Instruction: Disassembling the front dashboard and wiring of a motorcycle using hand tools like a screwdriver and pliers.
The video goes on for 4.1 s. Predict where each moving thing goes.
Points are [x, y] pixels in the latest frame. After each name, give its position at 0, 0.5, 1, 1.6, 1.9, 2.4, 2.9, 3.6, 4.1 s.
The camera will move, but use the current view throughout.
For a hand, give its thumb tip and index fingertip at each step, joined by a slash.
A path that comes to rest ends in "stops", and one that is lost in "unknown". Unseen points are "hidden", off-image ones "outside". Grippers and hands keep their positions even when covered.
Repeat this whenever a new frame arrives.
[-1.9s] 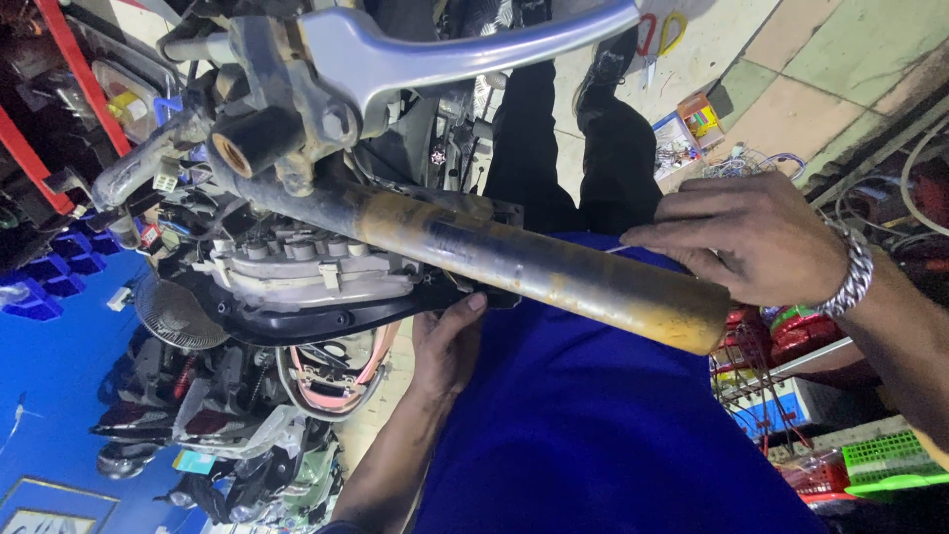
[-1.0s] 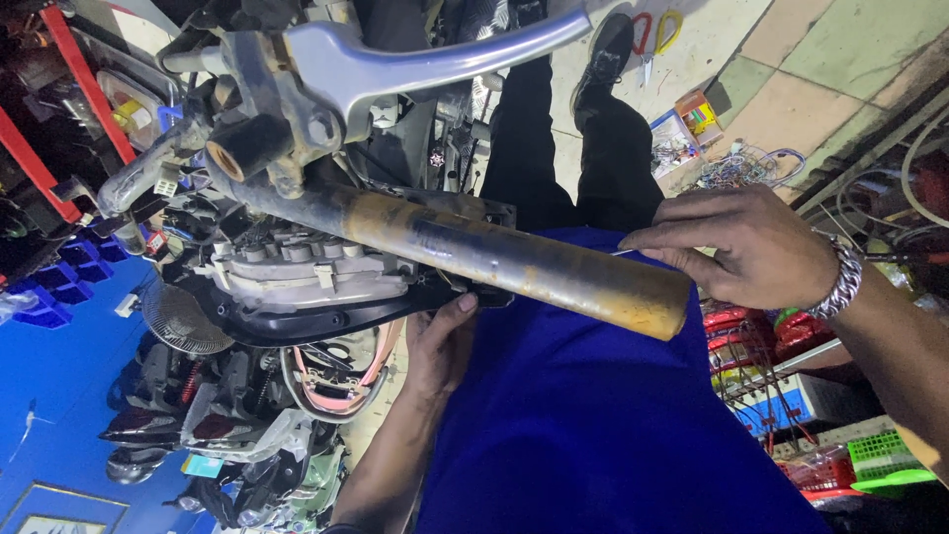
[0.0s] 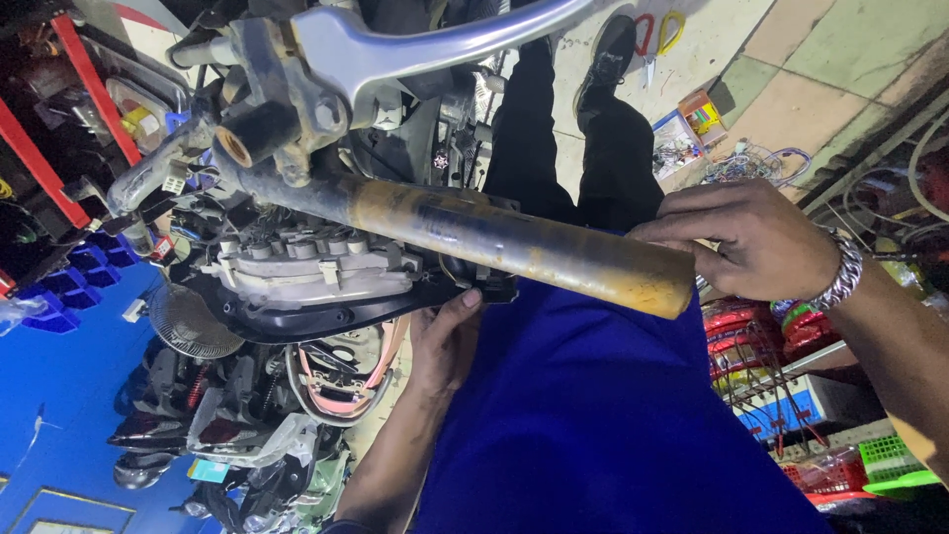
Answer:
yellow-handled screwdriver: [712, 245] [708, 244] [708, 249] [560, 266] [530, 289] [584, 312] [595, 275] [520, 253] [502, 258]
black dashboard cover with speedometer: [332, 288] [329, 289] [328, 290] [328, 292] [321, 297] [313, 323] [276, 334] [241, 351] [229, 345]
rusty handlebar with brake lever: [249, 174] [249, 174] [249, 174] [249, 174] [249, 174] [249, 174] [249, 174] [188, 170] [188, 169]
small gray-black switch: hidden hidden hidden hidden hidden [532, 364] [541, 308] [481, 286] [474, 286]
left hand: [478, 295]/[465, 261] [477, 295]/[465, 262] [477, 295]/[466, 256] [481, 288]/[478, 267] [504, 298]/[494, 293] [568, 387]/[537, 361] [425, 316]/[458, 305] [450, 306]/[462, 283] [455, 299]/[461, 274]
right hand: [699, 249]/[636, 236] [686, 248]/[640, 234] [686, 251]/[637, 232] [614, 259]/[587, 238] [532, 286]/[501, 266] [564, 347]/[537, 315] [553, 307]/[534, 286] [502, 282]/[498, 253] [488, 292]/[490, 260]

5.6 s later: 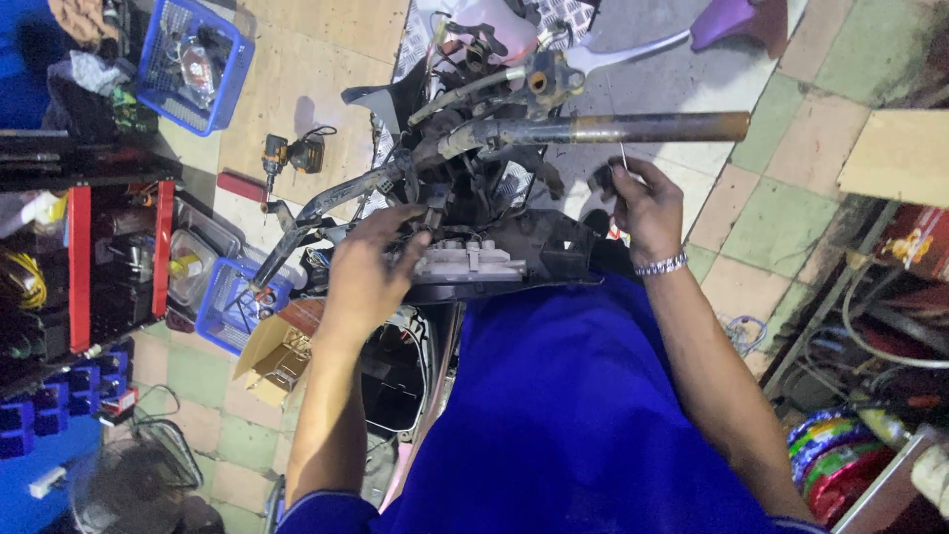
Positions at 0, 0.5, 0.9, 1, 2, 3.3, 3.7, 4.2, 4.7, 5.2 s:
yellow-handled screwdriver: [624, 163] [617, 211] [593, 234] [531, 250] [343, 310] [316, 261] [324, 263] [328, 251] [323, 243] [318, 225]
black dashboard cover with speedometer: [467, 263] [473, 271] [412, 272] [418, 272] [350, 317] [305, 309] [315, 312] [319, 306] [334, 302] [354, 290]
rusty handlebar with brake lever: [452, 142] [437, 157] [429, 146] [429, 152] [394, 163] [420, 155] stops
small gray-black switch: [603, 178] [611, 232] [577, 218] hidden hidden hidden hidden hidden hidden hidden
left hand: [422, 237]/[421, 213] [428, 258]/[431, 265] [491, 241]/[481, 246] [508, 240]/[492, 234] [302, 309]/[303, 282] [302, 292]/[298, 261] stops
right hand: [615, 170]/[612, 165] [622, 224]/[613, 231] [589, 247]/[602, 277] [531, 263]/[543, 282] [337, 322]/[332, 301] [328, 279]/[332, 271] [346, 273]/[362, 281] [327, 276]/[365, 274] [335, 277]/[362, 271] [329, 266]/[351, 262]

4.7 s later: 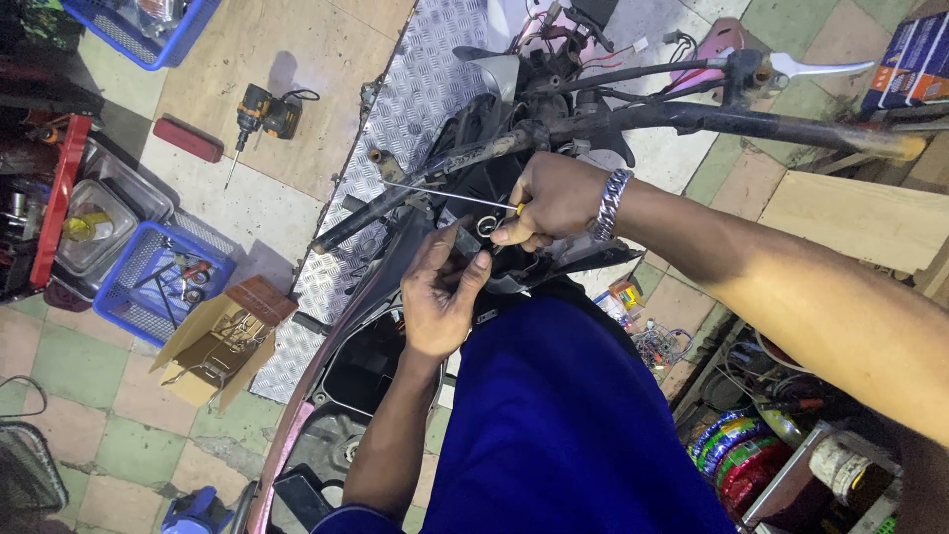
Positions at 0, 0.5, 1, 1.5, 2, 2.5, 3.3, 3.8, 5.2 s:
yellow-handled screwdriver: [482, 202] [501, 180] [516, 211] [579, 201] [599, 261] [605, 229] [381, 288] [426, 284] [468, 230]
black dashboard cover with speedometer: [543, 263] [551, 253] [522, 265] [556, 244] [552, 221] [556, 212] [539, 206] [500, 232] [505, 238]
left hand: [480, 251]/[467, 219] [471, 251]/[460, 219] [466, 249]/[457, 218] [455, 249]/[460, 218] [447, 238]/[455, 217] [438, 250]/[431, 232] [422, 257]/[361, 251] [441, 253]/[421, 264] [472, 206]/[468, 201]
right hand: [497, 240]/[517, 238] [512, 225]/[524, 225] [513, 237]/[507, 206] [602, 225]/[591, 214] [653, 266]/[620, 247] [642, 232]/[614, 212] [567, 290]/[471, 146] [492, 286]/[439, 199] [495, 280]/[468, 240]

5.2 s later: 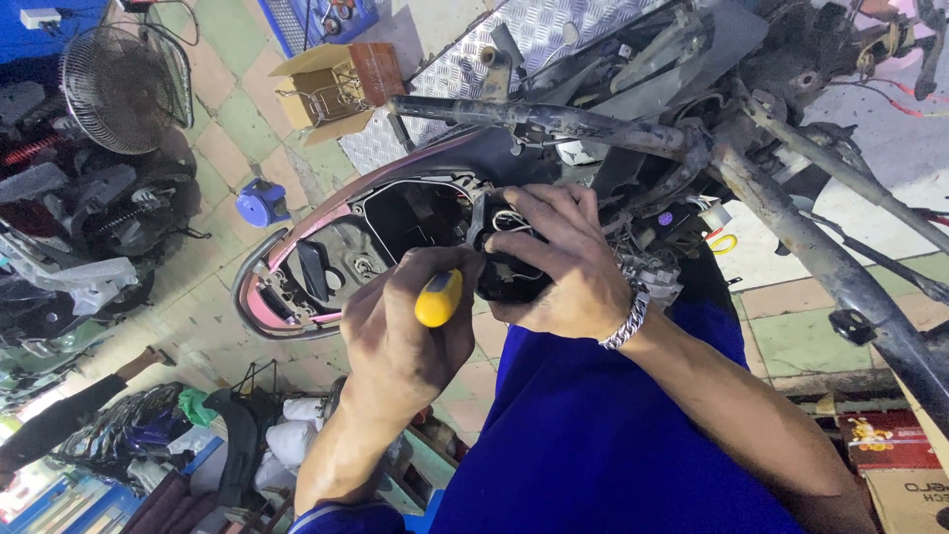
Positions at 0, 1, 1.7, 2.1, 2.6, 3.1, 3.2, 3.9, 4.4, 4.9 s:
yellow-handled screwdriver: [442, 294] [435, 215] [451, 185] [377, 211] [754, 366] [674, 266] [669, 256] stops
black dashboard cover with speedometer: [534, 267] [513, 263] [586, 301] [522, 341] [606, 289] [643, 221] [645, 223] [640, 237] stops
left hand: [470, 268]/[468, 262] [458, 224]/[471, 227] [495, 203]/[497, 187] [391, 245]/[409, 229] [484, 241]/[442, 145] [553, 169]/[530, 65] [557, 169]/[541, 56] [554, 177]/[562, 50] [561, 179]/[567, 50] [562, 180]/[569, 51]
right hand: [496, 293]/[492, 248] [478, 273]/[473, 236] [521, 204]/[529, 173] [497, 247]/[530, 172] [764, 431]/[782, 390] [709, 315]/[705, 275] [705, 306]/[704, 265] [698, 291]/[697, 248] [697, 291]/[695, 252] [689, 293]/[690, 256]

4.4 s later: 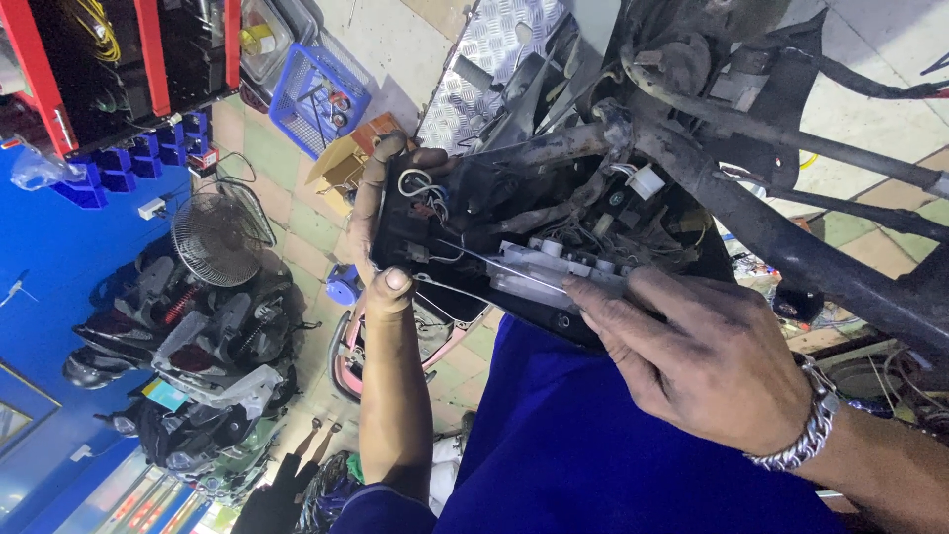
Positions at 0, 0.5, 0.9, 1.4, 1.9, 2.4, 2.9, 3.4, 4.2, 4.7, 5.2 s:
yellow-handled screwdriver: [556, 291] [554, 296] [547, 286] [536, 249] [408, 191] [412, 174] [415, 160] [450, 201] [479, 139] [471, 139] [469, 133]
black dashboard cover with speedometer: [534, 277] [535, 281] [531, 277] [520, 278] [511, 309] [520, 309] [502, 325] [505, 323] [535, 303] [533, 308] [530, 309]
small gray-black switch: hidden hidden hidden hidden hidden [406, 221] [377, 252] [348, 248] [406, 189] [425, 202] [422, 187]
left hand: [405, 272]/[397, 140] [404, 274]/[397, 141] [400, 271]/[398, 138] [364, 272]/[357, 198] [397, 243]/[379, 208] [397, 227]/[396, 195] [356, 264]/[364, 227] [329, 269]/[322, 225] [383, 224]/[392, 176] [407, 242]/[405, 195] [407, 223]/[409, 171]
right hand: [594, 320]/[568, 286] [589, 323]/[563, 292] [596, 311]/[555, 284] [542, 286]/[556, 275] [425, 219]/[419, 190] [434, 205]/[421, 186] [431, 210]/[418, 187] [451, 229]/[453, 206] [470, 206]/[478, 190] [461, 205]/[473, 193] [459, 207]/[468, 182]

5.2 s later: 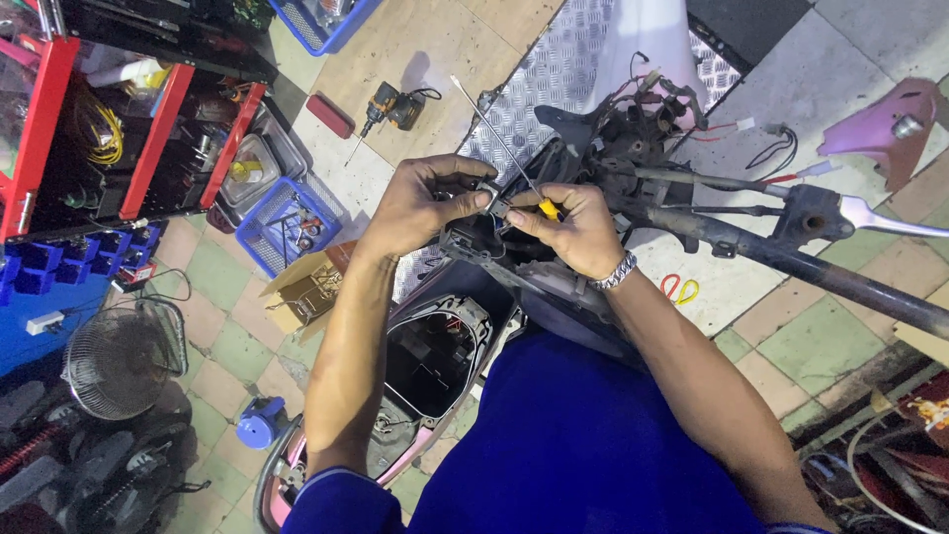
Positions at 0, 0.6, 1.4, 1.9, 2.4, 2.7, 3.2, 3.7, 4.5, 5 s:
yellow-handled screwdriver: [519, 166] [528, 166] [546, 169] [572, 148] [593, 249] [582, 243] [582, 241] [581, 241] [580, 241] [582, 231]
black dashboard cover with speedometer: [552, 294] [552, 291] [551, 279] [562, 267] [563, 270] [562, 269] [555, 278] [558, 274] [551, 280] [559, 278]
left hand: [493, 199]/[492, 172] [499, 194]/[498, 164] [428, 209]/[443, 193] [476, 211]/[484, 184] [483, 195]/[481, 182] [477, 198]/[471, 172] [439, 206]/[452, 202] [442, 207]/[459, 189] [437, 228]/[445, 196] [447, 223]/[456, 193]
right hand: [507, 214]/[511, 202] [512, 211]/[514, 202] [507, 180]/[511, 166] [576, 170]/[562, 158] [619, 263]/[606, 256] [599, 250]/[586, 243] [592, 245]/[579, 244] [590, 243]/[579, 241] [588, 244]/[574, 241] [590, 234]/[575, 232]

